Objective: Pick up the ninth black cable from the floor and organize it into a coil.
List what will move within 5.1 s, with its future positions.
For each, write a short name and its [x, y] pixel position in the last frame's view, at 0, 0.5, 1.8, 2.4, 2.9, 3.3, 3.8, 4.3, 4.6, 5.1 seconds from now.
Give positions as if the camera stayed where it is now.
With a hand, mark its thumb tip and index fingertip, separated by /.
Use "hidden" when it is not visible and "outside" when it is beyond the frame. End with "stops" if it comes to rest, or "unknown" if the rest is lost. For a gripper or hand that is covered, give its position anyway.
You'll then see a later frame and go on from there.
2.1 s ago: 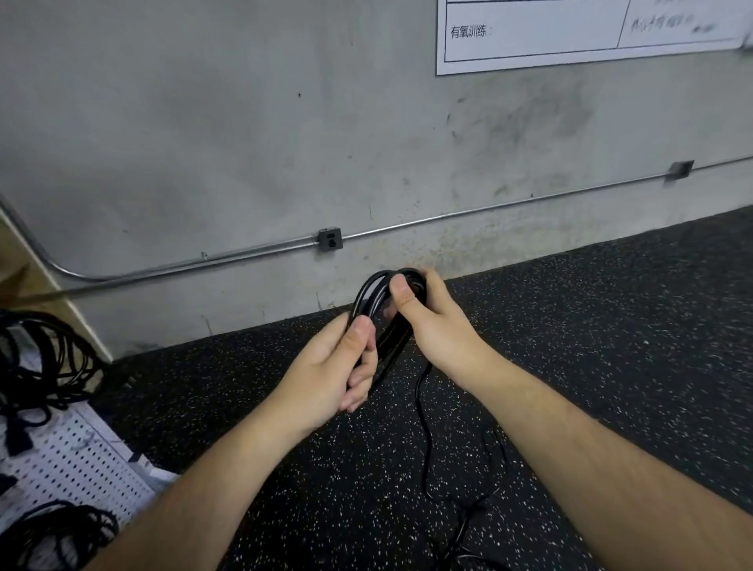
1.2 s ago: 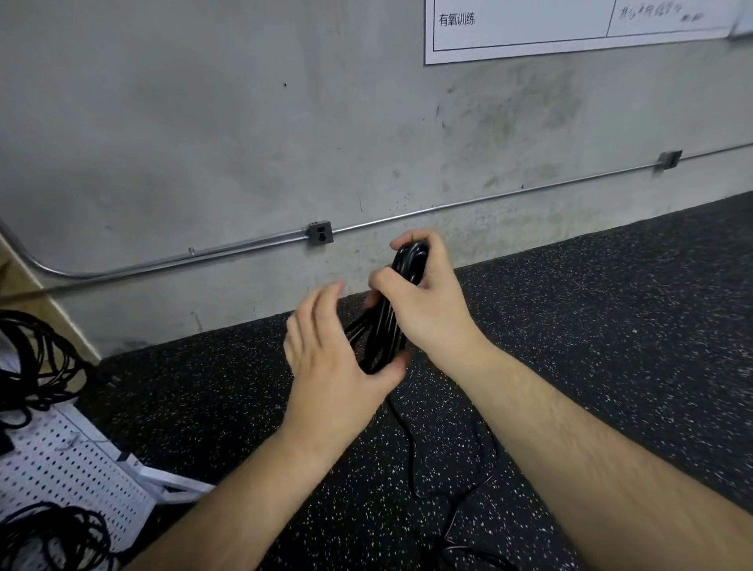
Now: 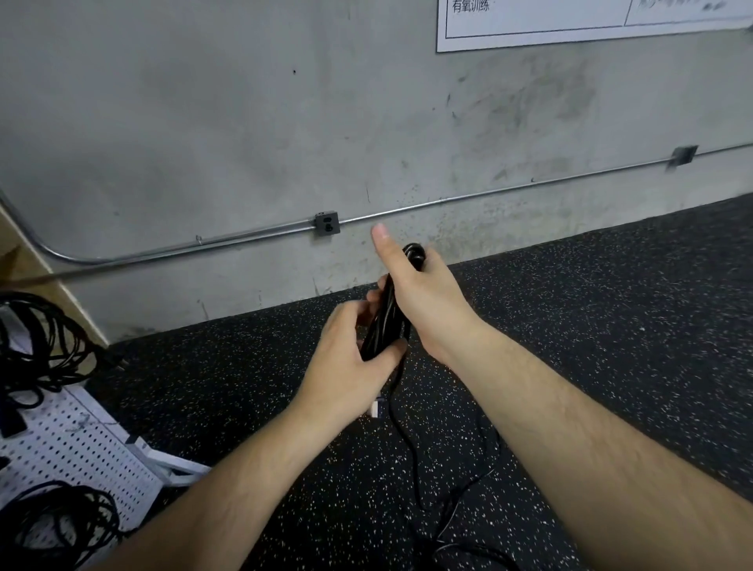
black power cable: [386, 320] [387, 332] [371, 336] [368, 335] [372, 328] [364, 324] [354, 323] [305, 313] [314, 315] [360, 348]
left hand: [408, 336]/[386, 304] [381, 319]/[381, 309] [355, 306]/[360, 310] [349, 295]/[360, 304] [356, 300]/[362, 302] [360, 306]/[359, 304] [346, 298]/[337, 305] [280, 262]/[286, 285] [292, 267]/[290, 292] [345, 294]/[337, 322]
right hand: [374, 221]/[389, 261] [369, 275]/[379, 272] [378, 306]/[379, 276] [376, 285]/[377, 292] [380, 278]/[380, 281] [382, 286]/[377, 261] [366, 289]/[377, 289] [443, 305]/[418, 309] [398, 407]/[399, 382] [365, 312]/[356, 312]

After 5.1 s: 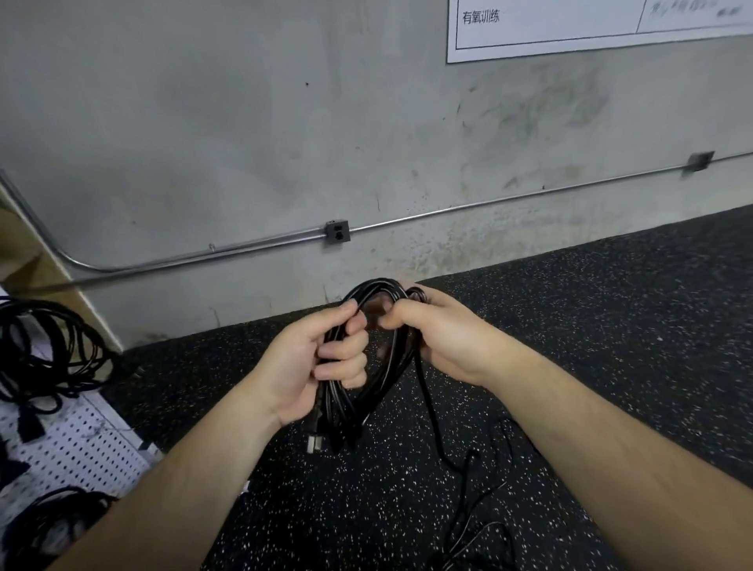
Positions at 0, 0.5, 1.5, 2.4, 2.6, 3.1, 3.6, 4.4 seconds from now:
black power cable: [374, 359] [379, 347] [371, 338] [366, 342] [356, 349] [375, 337] [252, 281] [319, 322]
left hand: [359, 305]/[351, 333] [340, 293]/[352, 318] [336, 288]/[352, 314] [382, 321]/[369, 354] [365, 303]/[342, 340] [358, 297]/[368, 319] [233, 250]/[248, 269] [320, 283]/[332, 306]
right hand: [380, 322]/[370, 323] [409, 280]/[391, 286] [396, 275]/[372, 285] [381, 321]/[376, 315] [377, 302]/[376, 316] [388, 272]/[371, 286] [383, 388]/[393, 396] [363, 393]/[352, 394]

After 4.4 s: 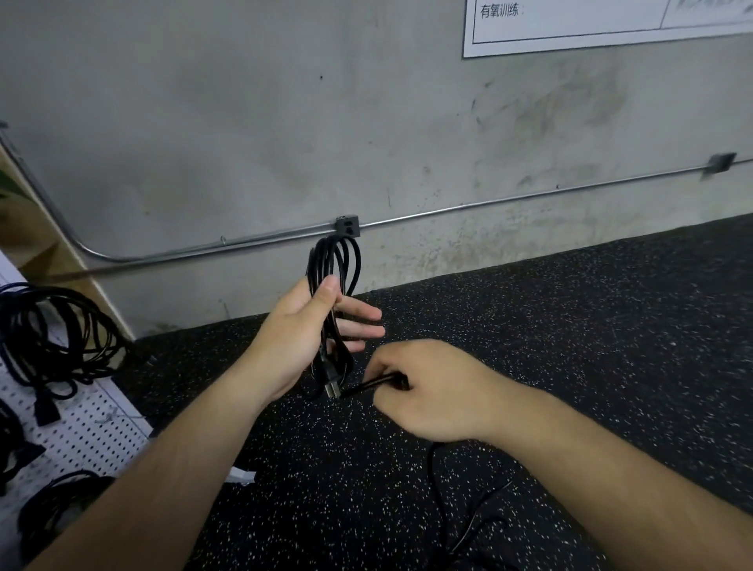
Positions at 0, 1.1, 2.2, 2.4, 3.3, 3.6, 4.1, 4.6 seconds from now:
black power cable: [332, 316] [339, 306] [286, 277] [292, 294] [386, 348] [355, 314] [384, 363] [331, 307]
left hand: [334, 276]/[345, 300] [319, 261]/[348, 281] [267, 236]/[289, 239] [289, 251]/[302, 243] [399, 312]/[400, 336] [347, 273]/[364, 283] [391, 316]/[396, 340] [312, 249]/[324, 270]
right hand: [374, 388]/[363, 389] [405, 321]/[406, 325] [399, 373]/[401, 384] [401, 370]/[398, 374] [396, 328]/[437, 305] [429, 325]/[433, 352] [424, 279]/[434, 302] [413, 348]/[408, 373]

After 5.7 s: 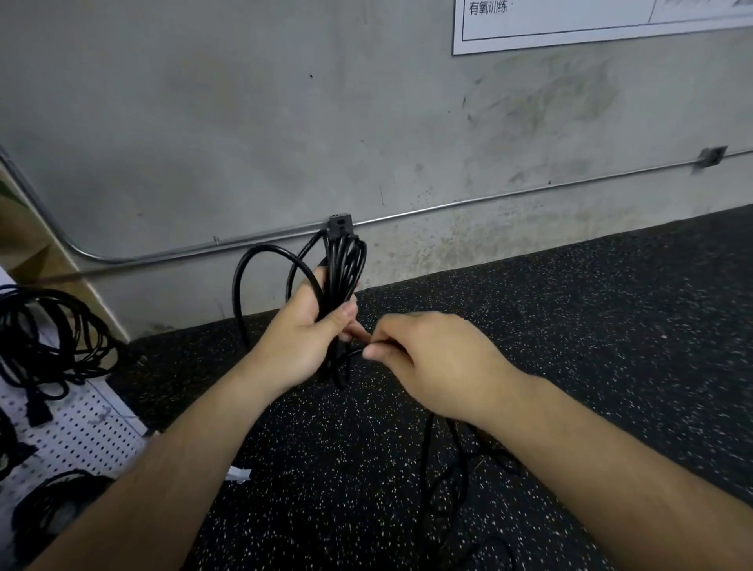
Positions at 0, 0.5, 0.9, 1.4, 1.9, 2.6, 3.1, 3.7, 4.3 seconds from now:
black power cable: [335, 294] [361, 330] [308, 289] [347, 325] [376, 356] [367, 312] [385, 332] [343, 311] [339, 321]
left hand: [353, 301]/[357, 286] [366, 296]/[371, 311] [297, 248]/[302, 269] [347, 273]/[338, 304] [377, 306]/[374, 333] [356, 282]/[338, 280] [375, 285]/[390, 312] [330, 277]/[337, 290] [337, 290]/[346, 302]
right hand: [362, 344]/[373, 345] [404, 297]/[418, 306] [411, 356]/[417, 370] [373, 336]/[361, 340] [386, 351]/[365, 330] [410, 238]/[373, 302] [414, 241]/[389, 306] [364, 388]/[369, 388] [360, 389]/[373, 385]

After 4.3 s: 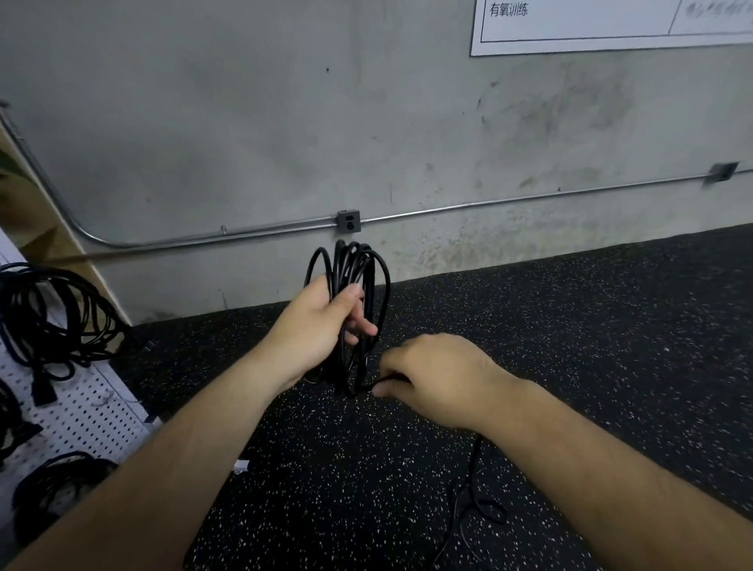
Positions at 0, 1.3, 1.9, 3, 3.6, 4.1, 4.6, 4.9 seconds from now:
black power cable: [353, 316] [395, 341] [338, 288] [376, 338] [366, 333] [385, 343] [337, 291] [321, 292]
left hand: [352, 285]/[361, 296] [388, 298]/[400, 319] [314, 241]/[329, 258] [387, 313]/[387, 318] [371, 312]/[374, 309] [392, 308]/[398, 314] [324, 252]/[333, 259] [314, 253]/[324, 257]
right hand: [371, 385]/[384, 381] [397, 282]/[432, 271] [382, 375]/[387, 380] [385, 334]/[415, 324] [463, 265]/[443, 291] [434, 288]/[427, 280] [420, 376]/[419, 381] [417, 367]/[417, 361]

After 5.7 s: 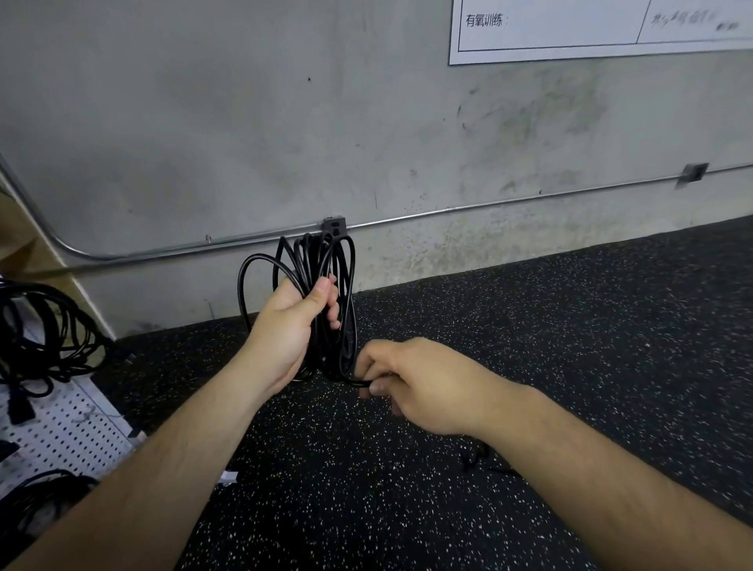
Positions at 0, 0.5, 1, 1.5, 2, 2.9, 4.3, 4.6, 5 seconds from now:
black power cable: [324, 308] [371, 364] [347, 332] [351, 325] [370, 348] [322, 314] [367, 352] [354, 348] [366, 346]
left hand: [327, 282]/[336, 283] [381, 321]/[392, 335] [339, 295]/[343, 307] [341, 286]/[353, 296] [363, 299]/[371, 311] [324, 283]/[336, 296] [374, 319]/[380, 321] [355, 321]/[365, 321] [355, 305]/[367, 308]
right hand: [384, 375]/[359, 374] [354, 353]/[403, 314] [429, 316]/[431, 325] [419, 308]/[422, 315] [416, 290]/[424, 295] [388, 394]/[374, 392] [409, 316]/[410, 307] [445, 287]/[433, 303] [416, 289]/[417, 301]

